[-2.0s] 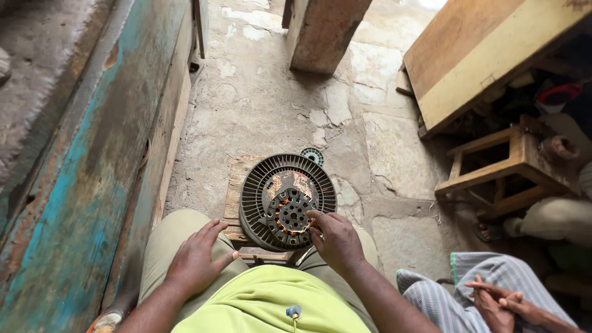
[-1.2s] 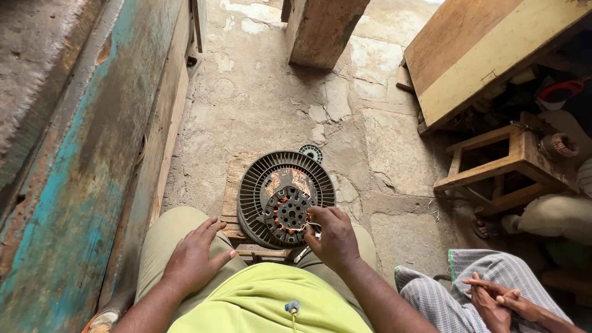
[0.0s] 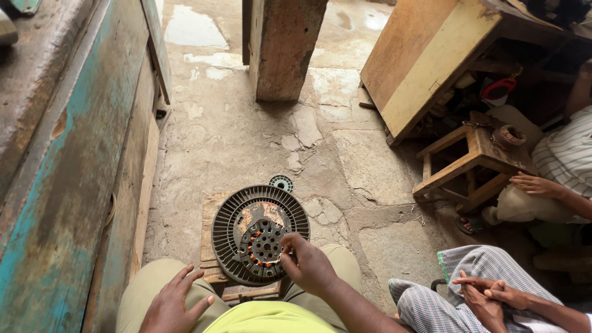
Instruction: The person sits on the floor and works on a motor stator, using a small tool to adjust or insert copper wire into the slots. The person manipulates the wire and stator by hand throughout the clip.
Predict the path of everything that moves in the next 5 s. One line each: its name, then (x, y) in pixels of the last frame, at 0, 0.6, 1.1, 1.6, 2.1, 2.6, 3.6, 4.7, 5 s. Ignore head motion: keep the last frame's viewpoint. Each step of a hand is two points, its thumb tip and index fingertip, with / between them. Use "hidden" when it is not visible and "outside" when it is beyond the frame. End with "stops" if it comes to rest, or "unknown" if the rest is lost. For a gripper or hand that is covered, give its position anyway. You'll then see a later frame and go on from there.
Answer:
white lacing string: (280, 256) (295, 250) (292, 254) (279, 259) (285, 254) (283, 256) (281, 251) (289, 255) (282, 253)
right hand: (285, 257)/(286, 246) (347, 232)/(347, 225) (340, 244)/(342, 233) (284, 261)/(280, 249) (294, 255)/(293, 247) (290, 256)/(290, 247) (285, 253)/(288, 242) (352, 236)/(355, 227) (289, 259)/(286, 246)

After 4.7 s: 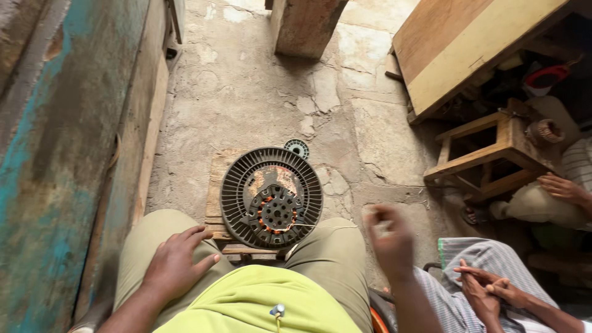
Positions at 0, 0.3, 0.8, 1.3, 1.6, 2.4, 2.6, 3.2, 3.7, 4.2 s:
white lacing string: (302, 225) (295, 222) (288, 228) (294, 223) (297, 223) (294, 226) (283, 229) (285, 227) (294, 222) (293, 225)
right hand: (371, 217)/(377, 209) (301, 229)/(300, 216) (295, 234)/(291, 217) (299, 226)/(301, 213) (302, 222)/(303, 212) (300, 222)/(304, 214) (296, 228)/(297, 216) (291, 229)/(292, 217) (305, 219)/(308, 211) (311, 219)/(314, 210)

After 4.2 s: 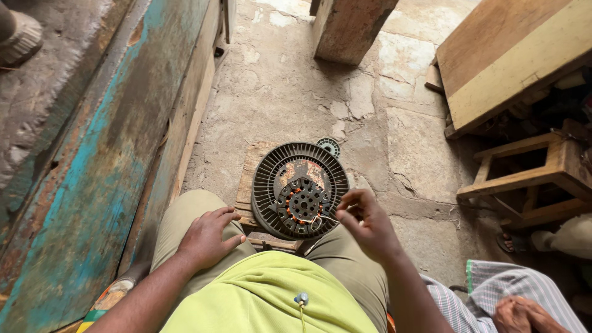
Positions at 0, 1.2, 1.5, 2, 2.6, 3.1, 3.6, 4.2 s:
left hand: (241, 239)/(237, 216) (249, 227)/(248, 206) (301, 225)/(313, 208) (313, 228)/(315, 223) (330, 218)/(325, 217) (370, 193)/(377, 180) (302, 224)/(318, 188) (292, 232)/(304, 184)
right hand: (338, 215)/(341, 208) (319, 221)/(322, 216) (325, 219)/(332, 215) (323, 218)/(327, 216) (338, 216)/(340, 213) (362, 207)/(364, 205) (370, 202)/(375, 198) (323, 222)/(324, 210)

